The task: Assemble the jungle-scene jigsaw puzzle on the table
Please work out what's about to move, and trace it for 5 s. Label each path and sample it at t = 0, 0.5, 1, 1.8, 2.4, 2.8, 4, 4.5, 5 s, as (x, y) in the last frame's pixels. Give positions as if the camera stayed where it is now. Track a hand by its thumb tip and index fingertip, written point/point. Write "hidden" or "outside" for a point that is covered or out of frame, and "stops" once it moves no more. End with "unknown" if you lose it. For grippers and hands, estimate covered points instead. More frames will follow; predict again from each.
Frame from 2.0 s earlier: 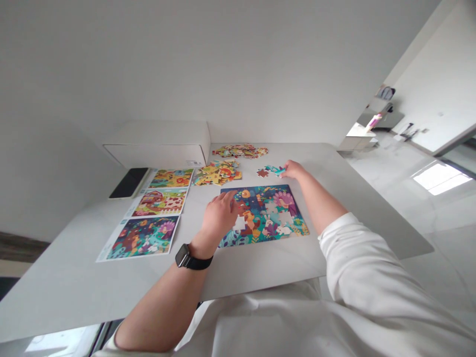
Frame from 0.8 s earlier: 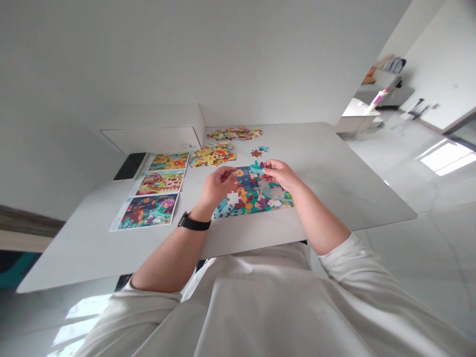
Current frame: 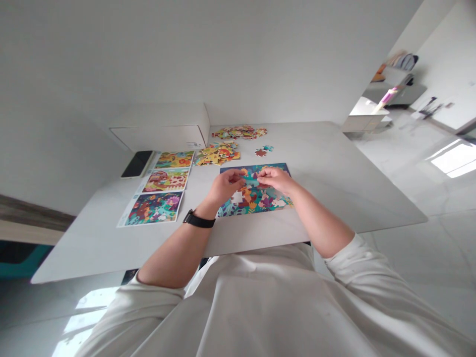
teal and purple puzzle piece: (252, 177) (253, 184) (254, 181) (257, 180) (263, 179) (274, 172) (272, 172) (275, 165) (275, 166)
left hand: (249, 181)/(245, 176) (251, 186)/(250, 184) (251, 186)/(247, 188) (256, 187)/(249, 186) (254, 185)/(253, 185) stops
right hand: (254, 181)/(258, 179) (254, 180)/(252, 181) (259, 169)/(257, 173) (260, 179)/(260, 176) (263, 185)/(259, 176) (272, 173)/(269, 167) (271, 175)/(270, 171) (273, 166)/(280, 164) (272, 169)/(280, 163)

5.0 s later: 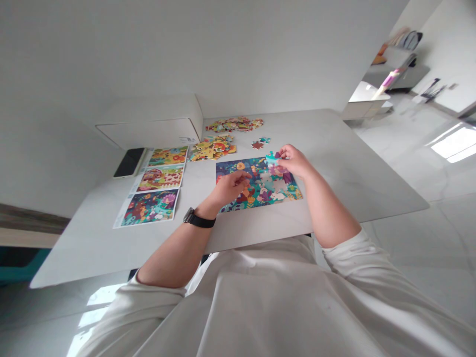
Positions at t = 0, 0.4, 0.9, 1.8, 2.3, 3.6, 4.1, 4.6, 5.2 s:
teal and purple puzzle piece: (273, 159) (270, 161) (269, 165) (270, 170) (276, 178) (279, 181) (273, 184) stops
left hand: (250, 182)/(251, 179) (250, 182)/(251, 179) (250, 183)/(252, 180) (251, 187)/(254, 184) (263, 199)/(268, 198) (274, 208)/(279, 193) (274, 208)/(279, 197) (260, 187)/(268, 180) (258, 188)/(265, 180)
right hand: (269, 161)/(278, 155) (270, 164)/(273, 160) (270, 170)/(271, 163) (274, 174)/(269, 167) (284, 183)/(275, 179) (279, 185)/(280, 179) (282, 185)/(281, 178) (275, 148)/(275, 148) (268, 146)/(270, 140)

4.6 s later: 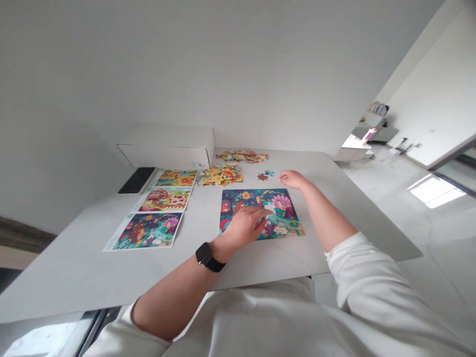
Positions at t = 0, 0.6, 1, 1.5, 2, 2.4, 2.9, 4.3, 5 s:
teal and dark blue puzzle piece: (270, 173) (270, 173) (276, 172) (271, 193) (263, 202) (263, 202) (278, 196) (268, 199) (266, 205)
left hand: (266, 219)/(274, 214) (263, 220)/(270, 213) (260, 215)/(266, 208) (260, 208)/(259, 202) (259, 204)/(253, 206) (257, 206)/(256, 205) (254, 207)/(257, 202) (261, 218)/(266, 206) (265, 230)/(268, 220)
right hand: (279, 182)/(279, 181) (272, 178)/(273, 173) (276, 177)/(276, 171) (269, 199)/(273, 196) (260, 209)/(262, 203) (264, 208)/(262, 203) (276, 200)/(276, 195) (271, 200)/(266, 197) (270, 201)/(264, 202)

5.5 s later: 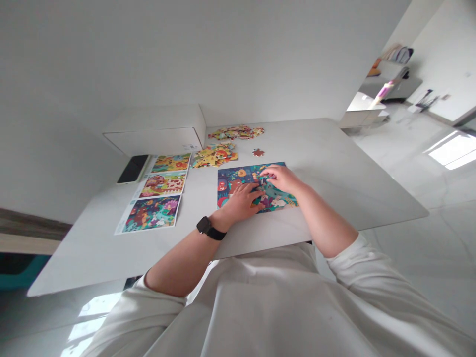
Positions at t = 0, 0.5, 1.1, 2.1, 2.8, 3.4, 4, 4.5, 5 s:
reddish-brown puzzle piece: (259, 152) (259, 152) (259, 152) (259, 152) (259, 152) (256, 153) (247, 164) (244, 175) (242, 176)
left hand: (263, 206)/(265, 195) (263, 205)/(268, 195) (265, 205)/(268, 193) (267, 203)/(269, 188) (263, 211)/(266, 193) (264, 210)/(265, 192) (231, 163)/(232, 171) (242, 171)/(237, 177) (238, 173)/(237, 179)
right hand: (268, 180)/(259, 177) (266, 181)/(259, 178) (273, 180)/(269, 177) (268, 189)/(267, 188) (266, 171)/(264, 167) (254, 157)/(261, 152) (250, 166)/(253, 161) (248, 175)/(253, 174) (248, 175)/(249, 171)

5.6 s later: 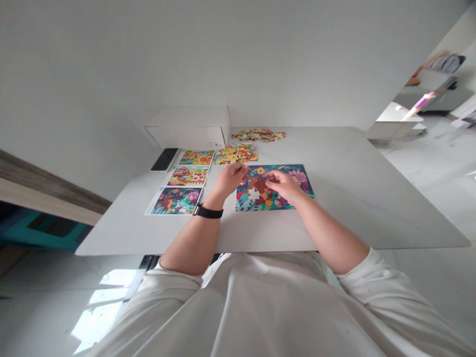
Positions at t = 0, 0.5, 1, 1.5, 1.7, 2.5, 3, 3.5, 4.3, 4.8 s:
reddish-brown puzzle piece: (260, 184) (258, 187) (261, 190) (260, 182) (258, 187) (257, 191) (256, 193) (255, 194) (253, 191) hidden
left hand: (250, 169)/(249, 176) (258, 183)/(253, 183) (260, 185)/(255, 189) (258, 182)/(254, 179) (256, 183)/(254, 181) (251, 191)/(253, 187) (251, 193)/(251, 189) (250, 191)/(250, 185) (249, 192)/(251, 182) (261, 188)/(261, 175)
right hand: (263, 183)/(263, 179) (262, 185)/(264, 182) (263, 185)/(263, 183) (261, 185)/(268, 183) (262, 191)/(265, 191) (264, 193)/(264, 193) (264, 195)/(261, 194) (263, 196)/(259, 197) (259, 197)/(256, 191) (267, 186)/(266, 174)

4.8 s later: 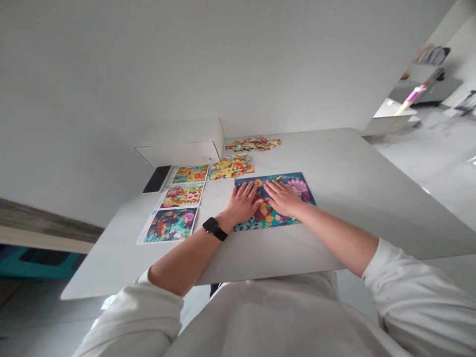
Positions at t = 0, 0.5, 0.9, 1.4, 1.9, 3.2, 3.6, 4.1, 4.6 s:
jungle-scene jigsaw puzzle: (272, 200) (272, 200) (273, 200) (281, 197) (320, 174) (321, 145) stops
left hand: (260, 201)/(259, 187) (255, 204)/(255, 191) (244, 223)/(239, 199) (243, 227)/(245, 202) (290, 198)/(288, 182) (298, 165)/(298, 156) (284, 175)/(287, 166) (228, 171)/(227, 163) (225, 179)/(220, 165)
right hand: (267, 198)/(264, 186) (299, 183)/(302, 170) (316, 216)/(315, 190) (322, 216)/(317, 189) (357, 190)/(359, 177) (352, 161)/(351, 155) (325, 163)/(336, 159) (321, 157)/(335, 155) (267, 169)/(266, 162)

